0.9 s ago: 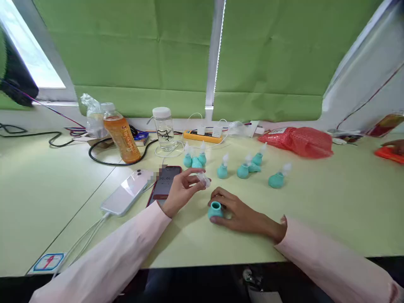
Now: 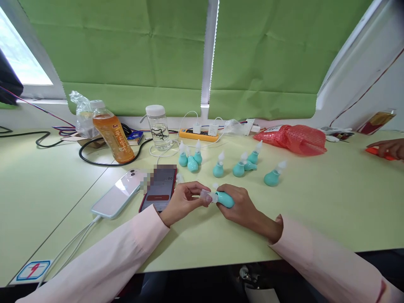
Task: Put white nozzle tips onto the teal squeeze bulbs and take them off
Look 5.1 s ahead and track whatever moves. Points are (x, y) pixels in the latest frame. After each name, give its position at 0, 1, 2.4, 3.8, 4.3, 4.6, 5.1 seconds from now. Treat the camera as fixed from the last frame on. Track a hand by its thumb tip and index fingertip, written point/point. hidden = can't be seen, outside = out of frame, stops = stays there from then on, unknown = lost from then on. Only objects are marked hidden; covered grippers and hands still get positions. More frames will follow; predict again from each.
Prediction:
teal squeeze bulb: (225, 199) (223, 204) (227, 193) (224, 199) (223, 200) (223, 204) (227, 208)
clear plastic nozzle collar: (208, 196) (210, 202) (223, 175) (214, 194) (212, 194) stops
white nozzle tip: (215, 186) (215, 186) hidden (205, 188) stops
left hand: (214, 200)/(212, 194) (215, 207)/(215, 200) (209, 200)/(213, 194) (211, 194)/(211, 186) (206, 188)/(210, 187) (205, 186)/(207, 187) (204, 184)/(203, 189)
right hand: (222, 200)/(218, 196) (217, 217)/(213, 212) (220, 179)/(214, 186) (210, 203)/(220, 206) (209, 202)/(220, 206) (207, 203)/(216, 207) (212, 193)/(217, 208)

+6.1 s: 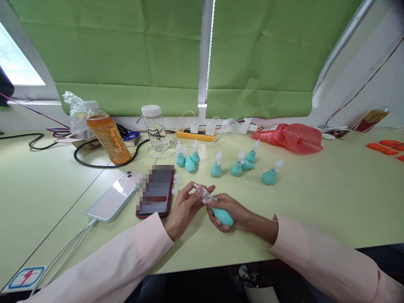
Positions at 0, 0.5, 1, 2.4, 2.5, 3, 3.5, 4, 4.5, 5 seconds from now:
teal squeeze bulb: (223, 216) (223, 216) (221, 183) (219, 179) stops
clear plastic nozzle collar: (208, 199) (208, 200) (220, 174) stops
white nozzle tip: (201, 191) (202, 192) (219, 168) (223, 165) stops
clear plastic nozzle collar: (177, 179) (177, 179) hidden hidden (187, 182) (197, 187) (203, 197) (203, 195) (204, 195) (205, 201)
left hand: (204, 188)/(204, 193) (202, 190)/(213, 187) (185, 180)/(197, 171) (188, 182)/(194, 177) (196, 182)/(199, 177) (196, 184)/(198, 181) (202, 192)/(211, 202) (212, 198)/(214, 195) (212, 202)/(217, 191) (208, 207)/(212, 191)
right hand: (205, 200)/(212, 213) (210, 195)/(208, 210) (221, 177)/(219, 176) (203, 192)/(198, 196) (203, 194)/(197, 196) (208, 194)/(206, 195) (209, 197)/(205, 195) (211, 194)/(206, 191) (212, 198)/(207, 193) (214, 205)/(211, 206)

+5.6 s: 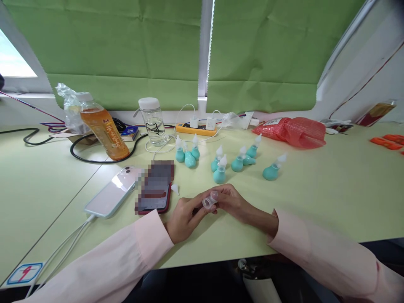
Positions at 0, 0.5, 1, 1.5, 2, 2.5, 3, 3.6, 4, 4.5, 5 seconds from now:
teal squeeze bulb: (249, 160) (249, 160) (249, 160) (237, 172) (224, 186) (223, 195) (221, 195) (221, 201) (221, 195) (222, 195) (221, 199)
clear plastic nozzle collar: (209, 202) (206, 203) (207, 198) (203, 193) (200, 187) (204, 192) (206, 196) (206, 195) (206, 190) (211, 189) (211, 192)
white nozzle tip: (174, 188) (174, 188) (174, 188) (174, 188) (174, 188) (174, 188) (174, 188) (183, 187) (191, 185) (202, 184) (203, 186)
left hand: (211, 208)/(217, 190) (210, 208)/(214, 197) (210, 205)/(215, 191) (208, 198)/(210, 187) (205, 189)/(204, 185) (210, 194)/(209, 191) (212, 201)/(214, 193) (197, 198)/(204, 181) (192, 187)/(195, 189) (201, 186)/(203, 181) (201, 187)/(203, 184)
right hand: (211, 194)/(201, 201) (233, 174)/(231, 171) (257, 158)/(253, 152) unknown

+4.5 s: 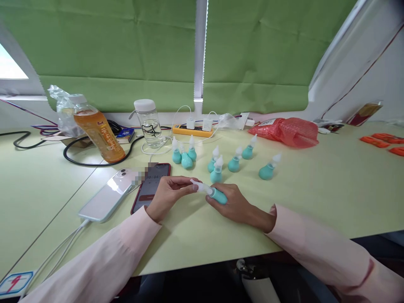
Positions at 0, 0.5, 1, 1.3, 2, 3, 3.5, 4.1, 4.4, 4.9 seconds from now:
teal squeeze bulb: (216, 176) (216, 176) (216, 176) (216, 176) (216, 176) hidden hidden (206, 161) stops
white nozzle tip: (220, 162) (220, 162) (220, 162) (220, 162) (220, 162) (215, 147) (214, 141) (209, 144) (206, 146) (206, 146)
teal squeeze bulb: (219, 196) (219, 200) (217, 205) (218, 209) (254, 141) (228, 155) (228, 154) (222, 156) stops
clear plastic nozzle collar: (208, 190) (208, 193) (207, 195) (207, 195) (259, 134) (225, 147) (226, 146) (223, 148) stops
white nozzle tip: (198, 185) (199, 187) (199, 190) (199, 187) (262, 127) (224, 140) (225, 141) stops
teal bulb with white nozzle: (212, 165) (212, 165) (212, 165) (212, 165) (212, 165) hidden hidden (212, 155) stops
left hand: (198, 187)/(200, 182) (198, 189)/(199, 185) (199, 191)/(202, 187) (201, 189)/(206, 186) (195, 182)/(198, 170) (235, 168)/(213, 145) (219, 146)/(217, 144) (216, 146)/(210, 136) (207, 124)/(207, 121) (187, 149)/(185, 129)
right hand: (208, 197)/(214, 200) (205, 202)/(215, 205) (203, 210)/(208, 209) (203, 210)/(207, 209) (245, 142)/(244, 136) (223, 152)/(225, 147) (224, 151)/(228, 145) (221, 155)/(224, 148) (221, 155)/(225, 148) (222, 154)/(223, 144)

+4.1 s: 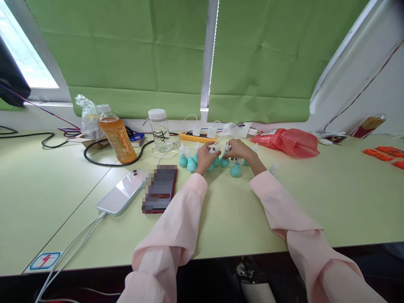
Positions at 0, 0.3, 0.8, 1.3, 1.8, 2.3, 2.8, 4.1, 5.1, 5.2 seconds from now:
teal squeeze bulb: (210, 166) (209, 165) (209, 165) (209, 165) (209, 165) (209, 165) (209, 165) (209, 161) (207, 201) (203, 205)
clear plastic nozzle collar: (210, 157) (210, 157) (210, 157) (210, 157) (210, 157) (210, 157) (210, 157) (210, 154) (212, 193) (205, 189)
white nozzle tip: (213, 150) (210, 152) (210, 152) (210, 152) (210, 152) (210, 152) (210, 152) (210, 148) (224, 172) (220, 173)
left hand: (220, 152)/(214, 143) (212, 132)/(212, 129) (193, 154)/(192, 136) (189, 149)/(190, 140) (191, 151)/(188, 143) (192, 150)/(187, 138) unknown
right hand: (224, 160)/(227, 154) (224, 161)/(228, 155) (225, 160)/(226, 151) (225, 159)/(227, 151) (224, 157)/(227, 150) (224, 157)/(227, 150) (228, 154)/(229, 150) (209, 148)/(209, 151) (227, 165)/(226, 173) (220, 172)/(220, 177)

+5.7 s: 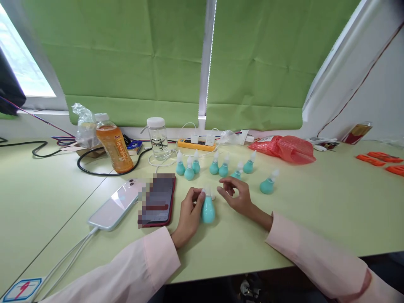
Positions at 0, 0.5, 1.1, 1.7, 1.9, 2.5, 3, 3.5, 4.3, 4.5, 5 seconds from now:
teal squeeze bulb: (208, 211) (223, 203) (225, 197) (222, 205) (221, 215) (226, 207) (225, 183) (225, 188) stops
clear plastic nozzle collar: (208, 194) (213, 194) (215, 189) (209, 201) (205, 210) (206, 209) (206, 203) (205, 201) (204, 200) (204, 200) hidden
teal squeeze bulb: (236, 176) (236, 176) (236, 176) (236, 176) (236, 176) (236, 176) (236, 176) (236, 176) (234, 196) (228, 208) (225, 213)
white nozzle tip: (241, 167) (241, 167) (241, 167) (241, 167) (241, 167) (241, 167) (241, 167) (241, 167) (243, 180) (218, 199) (203, 203)
left hand: (205, 193)/(206, 197) (210, 197)/(212, 201) (205, 201)/(207, 206) (199, 195)/(206, 195) (213, 203)/(203, 216) (206, 197)/(200, 214) (206, 208)/(209, 202) (204, 205)/(206, 199) (199, 205)/(207, 192) (202, 198)/(208, 201) (204, 188)/(199, 210)
right hand: (217, 191)/(218, 184) (214, 204)/(212, 190) (218, 195)/(216, 183) (211, 209)/(211, 202) (209, 219)/(211, 216) (219, 217)/(214, 215) (220, 183)/(218, 179) (232, 173)/(238, 162) (231, 191)/(228, 185) (220, 209)/(219, 209) (219, 216)/(222, 217)

